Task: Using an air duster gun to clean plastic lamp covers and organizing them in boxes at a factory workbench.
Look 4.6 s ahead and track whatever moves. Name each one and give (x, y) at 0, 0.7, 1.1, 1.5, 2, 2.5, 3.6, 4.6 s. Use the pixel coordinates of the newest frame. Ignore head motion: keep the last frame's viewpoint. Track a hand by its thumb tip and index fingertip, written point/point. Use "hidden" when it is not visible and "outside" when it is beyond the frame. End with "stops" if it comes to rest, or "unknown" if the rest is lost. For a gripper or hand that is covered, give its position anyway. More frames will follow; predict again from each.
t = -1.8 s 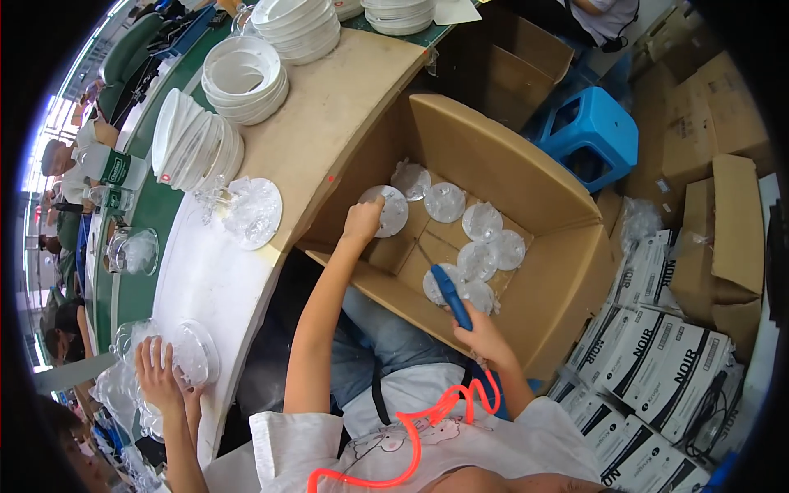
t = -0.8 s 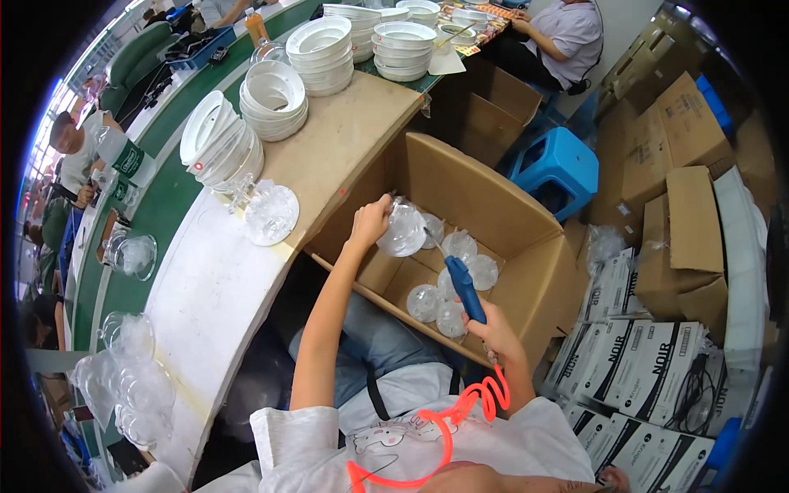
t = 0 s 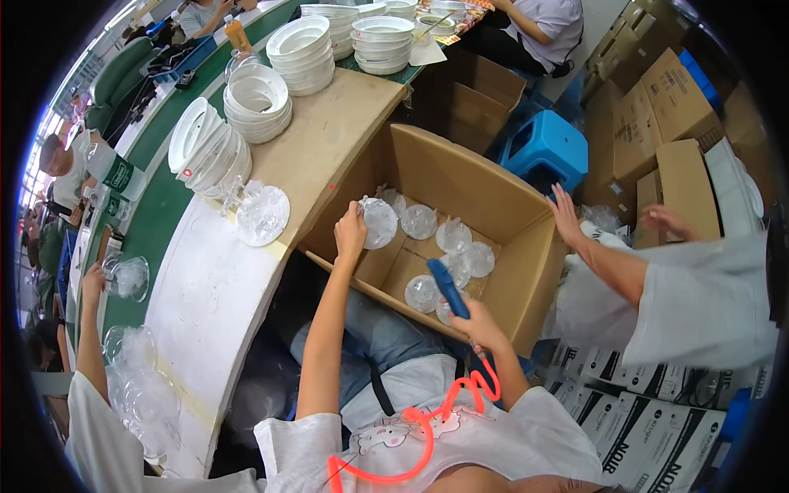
blue air duster gun: (448, 288) (469, 276) (426, 300) (436, 299) (447, 288) (447, 282) (449, 297) (483, 302)
clear plastic lamp cover: (376, 223) (393, 228) (387, 223) (399, 229) (384, 223) (371, 211) (296, 167) (300, 165)
left hand: (361, 210)/(358, 207) (373, 205)/(369, 203) (370, 208)/(365, 206) (382, 212)/(378, 208) (375, 216)/(374, 210) (364, 215)/(366, 204) (269, 137)/(264, 114) (437, 301)/(435, 299)
right hand: (451, 317)/(448, 304) (469, 306)/(466, 301) (438, 329)/(436, 313) (448, 328)/(445, 311) (456, 315)/(452, 302) (450, 312)/(448, 300) (448, 321)/(446, 312) (477, 324)/(472, 313)

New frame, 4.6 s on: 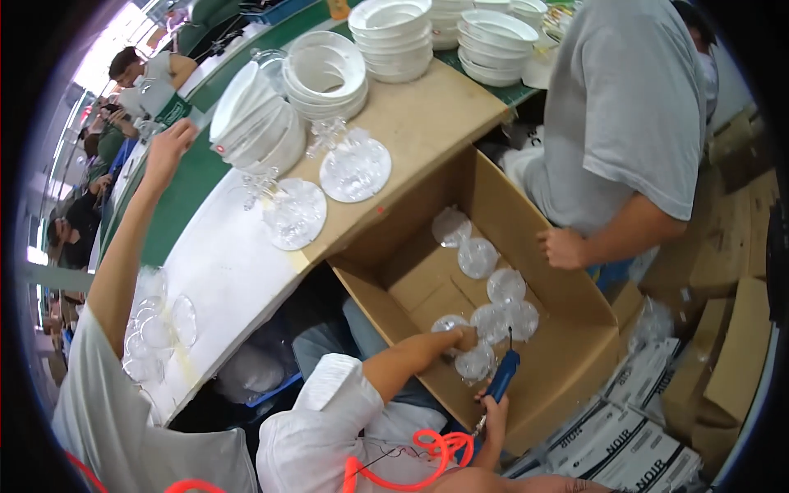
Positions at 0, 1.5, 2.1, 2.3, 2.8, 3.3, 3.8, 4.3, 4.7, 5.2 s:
blue air duster gun: (503, 376) (465, 354) (465, 357) (461, 358) (472, 356) (471, 369) (452, 361) (460, 363) (432, 366) (469, 364)
clear plastic lamp cover: (449, 333) (429, 265) (437, 251) (425, 239) (425, 261) (425, 242) (430, 256) (411, 249) (441, 274) (423, 281)
left hand: (463, 344)/(462, 340) (428, 241)/(430, 238) (427, 233)/(425, 229) (415, 233)/(416, 227) (416, 231)/(413, 228) (414, 230)/(415, 227) (414, 242)/(420, 234) (414, 251)/(423, 242) (423, 240)/(418, 235) (417, 253)/(425, 244)
right hand: (486, 396)/(487, 381) (458, 384)/(462, 364) (458, 387)/(462, 370) (454, 390)/(456, 372) (464, 387)/(466, 369) (464, 403)/(465, 383) (451, 398)/(450, 376) (459, 399)/(458, 377) (435, 398)/(442, 373) (465, 395)/(464, 377)

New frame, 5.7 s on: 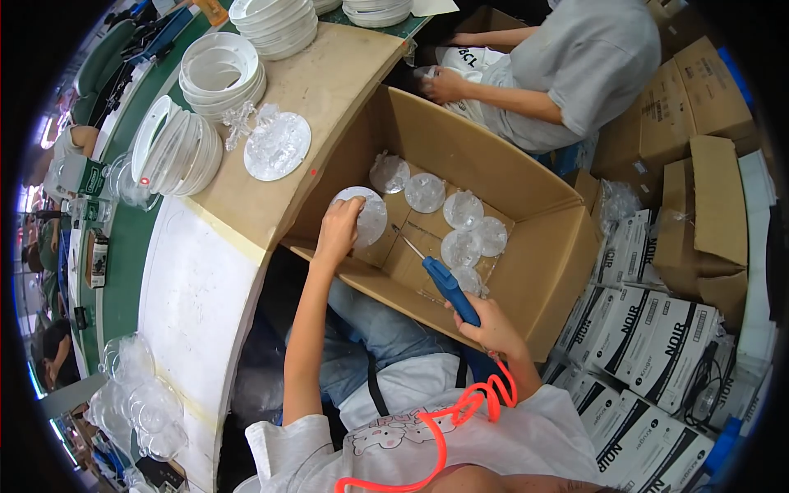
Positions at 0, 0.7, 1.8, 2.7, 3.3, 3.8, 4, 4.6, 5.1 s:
blue air duster gun: (450, 291) (439, 292) (460, 280) (443, 261) (443, 260) (447, 261) (441, 264) (438, 270) (468, 283)
clear plastic lamp cover: (361, 217) (351, 218) (311, 205) (203, 245) stops
left hand: (354, 213)/(361, 201) (350, 217)/(361, 203) (247, 212)/(235, 189) (160, 234)/(146, 231) (363, 249)/(369, 233) (372, 247)/(368, 238) (369, 250)/(364, 242) (366, 254)/(363, 244) (469, 258)/(449, 247)
right hand: (461, 320)/(452, 305) (455, 323)/(449, 307) (455, 312)/(457, 294) (427, 288)/(434, 282) (427, 286)/(434, 284) (430, 288)/(436, 287) (425, 290)/(432, 284) (424, 299)/(431, 291) (448, 311)/(459, 285)

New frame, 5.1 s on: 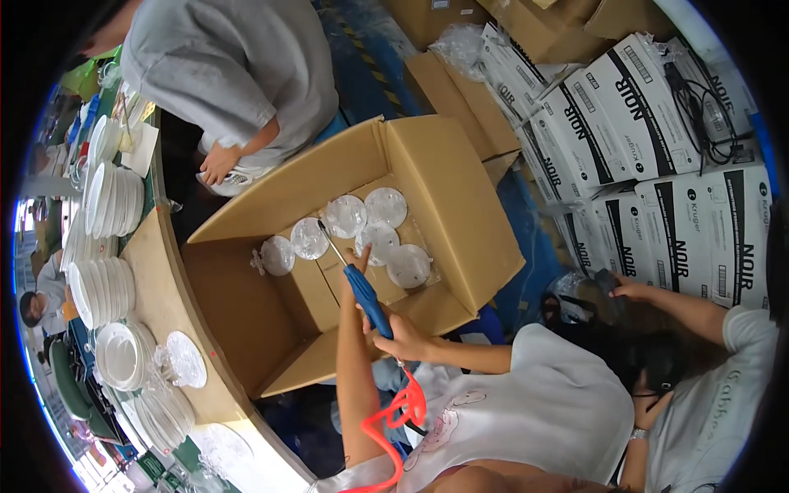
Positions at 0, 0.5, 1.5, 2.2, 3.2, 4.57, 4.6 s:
blue air duster gun: (366, 299) (365, 310) (339, 336) (332, 341) (341, 335) (329, 332) (328, 333)
clear plastic lamp cover: (377, 243) (353, 255) (248, 326) (230, 335) (225, 345) (233, 355) (234, 352)
left hand: (371, 247)/(353, 254) (345, 264)/(339, 264) (249, 312)/(242, 308) (236, 324)/(226, 321) (222, 333)/(217, 330) (266, 336)/(260, 320) (268, 335)/(261, 319)
right hand: (376, 337)/(361, 309) (371, 350)/(355, 319) (370, 355)/(360, 340) (365, 358)/(350, 345) (371, 352)/(358, 341) (364, 350)/(351, 343) (362, 350)/(350, 343)

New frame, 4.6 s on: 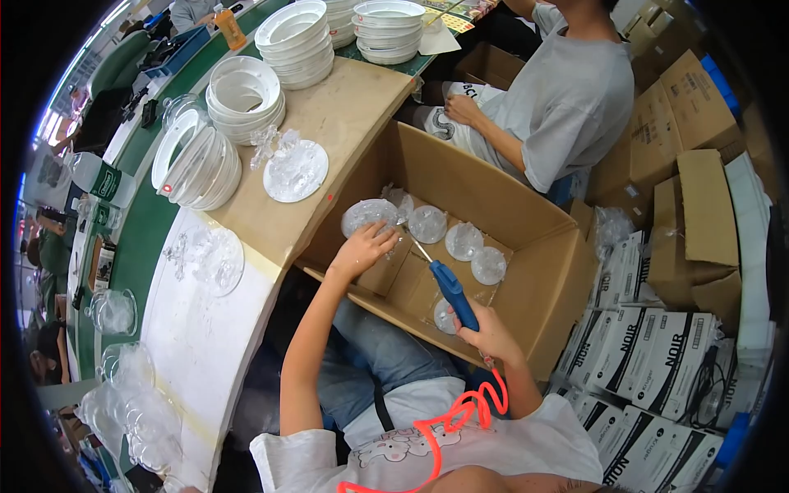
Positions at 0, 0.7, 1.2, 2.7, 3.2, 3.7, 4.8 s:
blue air duster gun: (452, 293) (436, 307) (437, 298) (456, 303) (453, 298) (466, 295) (485, 302)
clear plastic lamp cover: (370, 222) (374, 207) (374, 214) (359, 244) (269, 229) (261, 231) (259, 232)
clear plastic lamp cover: (448, 316) (448, 316) (448, 316) (448, 316) (448, 316) (448, 316) (450, 221)
left hand: (383, 245)/(395, 232) (367, 211)/(372, 191) (370, 211)/(369, 196) (331, 233)/(329, 216) (230, 217)/(221, 202) (227, 211)/(199, 199) (423, 223)/(425, 214)
right hand: (459, 326)/(454, 314) (448, 334)/(448, 322) (447, 327)/(448, 316) (455, 338)/(450, 317) (454, 332)/(451, 312) (464, 327)/(458, 309) (489, 332)/(485, 319)

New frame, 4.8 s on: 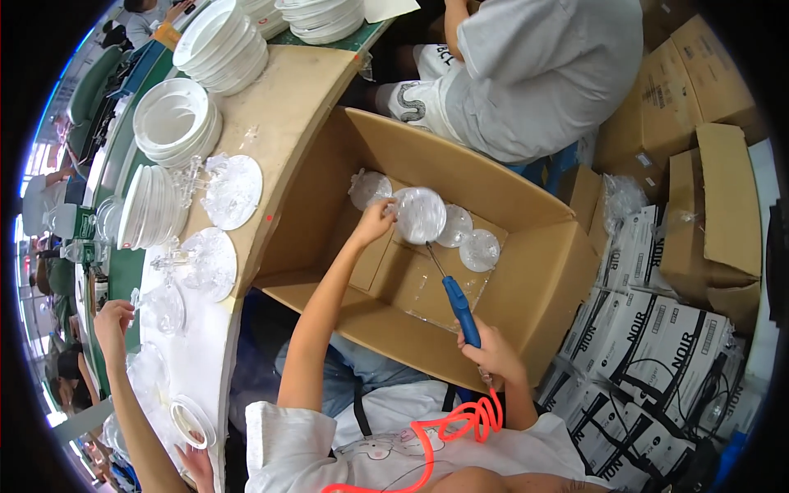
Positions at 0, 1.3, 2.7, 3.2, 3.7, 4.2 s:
blue air duster gun: (460, 309) (419, 307) (421, 305) (405, 319) (421, 312) (411, 317)
clear plastic lamp cover: (418, 214) (357, 221) (363, 245) (345, 226) (353, 224) (336, 223)
left hand: (394, 213)/(396, 202) (363, 207)/(362, 198) (362, 224)/(359, 216) (339, 210)/(338, 204) (331, 208)/(331, 203) (331, 212)/(328, 202)
right hand: (464, 344)/(460, 327) (427, 338)/(426, 323) (428, 338)/(427, 321) (421, 346)/(426, 331) (429, 343)/(430, 328) (421, 350)/(418, 333)

